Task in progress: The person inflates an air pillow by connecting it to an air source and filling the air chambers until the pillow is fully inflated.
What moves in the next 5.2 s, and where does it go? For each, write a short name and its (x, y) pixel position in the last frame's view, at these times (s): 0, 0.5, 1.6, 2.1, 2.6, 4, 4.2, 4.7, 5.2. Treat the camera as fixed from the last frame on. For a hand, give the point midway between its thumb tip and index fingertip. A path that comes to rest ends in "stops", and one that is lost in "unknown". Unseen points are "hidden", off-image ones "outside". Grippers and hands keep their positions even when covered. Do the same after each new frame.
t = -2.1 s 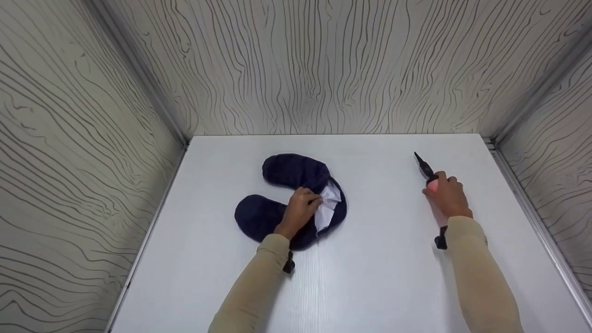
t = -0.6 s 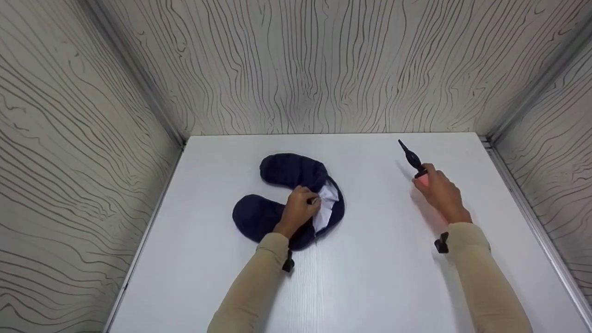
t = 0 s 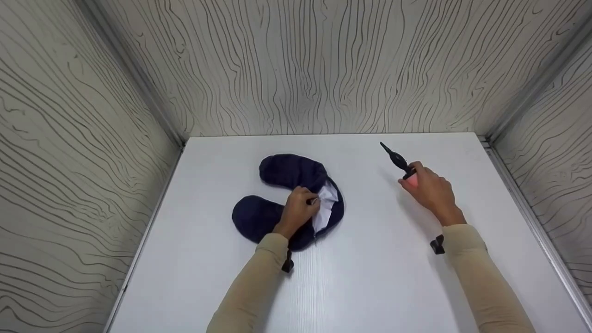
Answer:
pink hand air pump with black nozzle: (414, 182) (402, 184) (387, 196) (382, 198) (376, 201) (372, 200) (372, 199) (368, 195) (371, 200)
right hand: (412, 183) (397, 187) (372, 203) (369, 206) (364, 210) stops

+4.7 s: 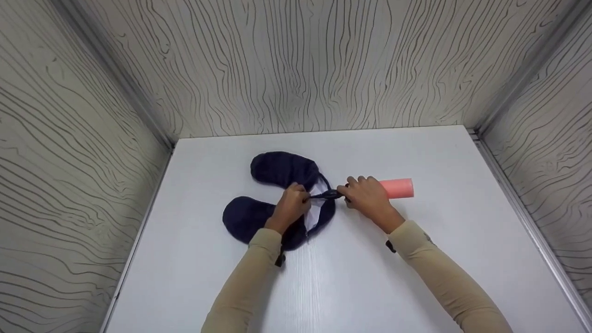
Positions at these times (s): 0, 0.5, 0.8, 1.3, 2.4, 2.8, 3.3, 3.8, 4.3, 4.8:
navy U-shaped inflatable neck pillow: (288, 201) (288, 202) (287, 201) (287, 201) (285, 203) (284, 202) (274, 198) stops
pink hand air pump with black nozzle: (361, 191) (363, 196) (365, 197) (367, 200) (362, 198) (361, 199) (348, 195) (346, 194) (341, 192) (339, 192)
left hand: (315, 208) (316, 207) (317, 205) (315, 206) (313, 210) (311, 206) (299, 200) (313, 195) (327, 193) (325, 194)
right hand: (355, 205) (355, 207) (356, 208) (355, 210) (352, 208) (350, 208) (348, 203) (344, 201) stops

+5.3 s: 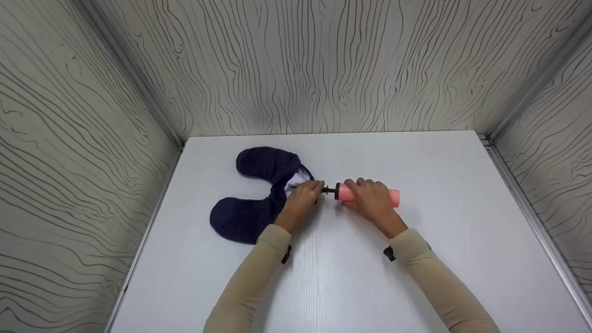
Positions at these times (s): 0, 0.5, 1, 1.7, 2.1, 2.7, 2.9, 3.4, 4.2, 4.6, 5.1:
pink hand air pump with black nozzle: (348, 192) (358, 187) (361, 188) (340, 191) (343, 190) (365, 189) (357, 191) (345, 189) (361, 188) (353, 191) (342, 187)
right hand: (351, 201) (368, 197) (372, 198) (348, 199) (353, 198) (377, 197) (368, 197) (351, 196) (374, 195) (364, 196) (350, 193)

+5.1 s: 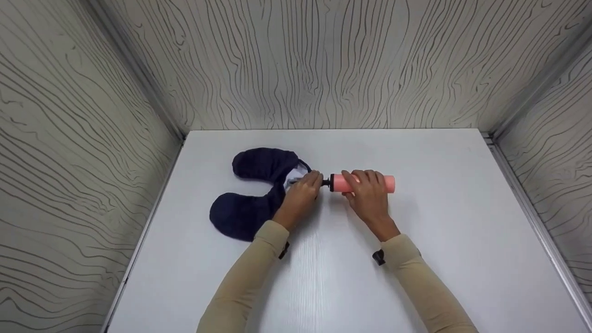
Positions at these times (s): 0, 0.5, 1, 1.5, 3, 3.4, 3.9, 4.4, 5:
pink hand air pump with black nozzle: (343, 183) (356, 185) (346, 186) (348, 183) (342, 184) (351, 184) (366, 187) (342, 186) (344, 187)
right hand: (351, 190) (367, 191) (353, 193) (359, 191) (350, 190) (362, 191) (379, 195) (350, 193) (352, 193)

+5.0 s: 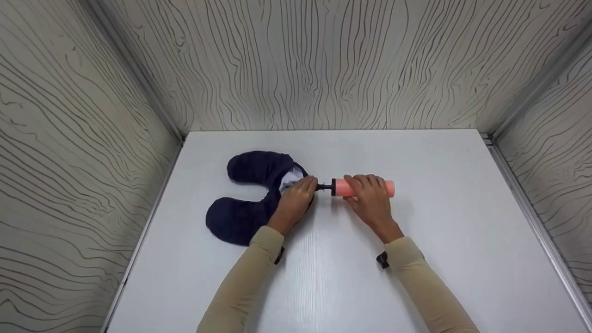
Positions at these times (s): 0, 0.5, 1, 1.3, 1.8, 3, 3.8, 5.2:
pink hand air pump with black nozzle: (343, 188) (363, 187) (350, 189) (344, 188) (350, 187) (339, 188) (358, 188) (353, 187)
right hand: (352, 194) (377, 194) (357, 196) (350, 194) (359, 194) (346, 195) (369, 196) (365, 195)

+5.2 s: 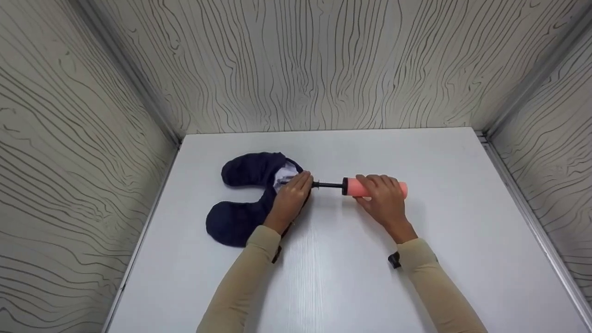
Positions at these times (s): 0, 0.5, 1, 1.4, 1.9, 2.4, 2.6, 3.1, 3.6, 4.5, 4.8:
pink hand air pump with black nozzle: (351, 187) (347, 191) (335, 190) (345, 191) (357, 190) (339, 191) (339, 189) (352, 187) (349, 189) (348, 186) (357, 186)
right hand: (363, 194) (356, 197) (342, 196) (355, 197) (368, 197) (345, 197) (346, 196) (364, 194) (359, 194) (359, 193) (371, 193)

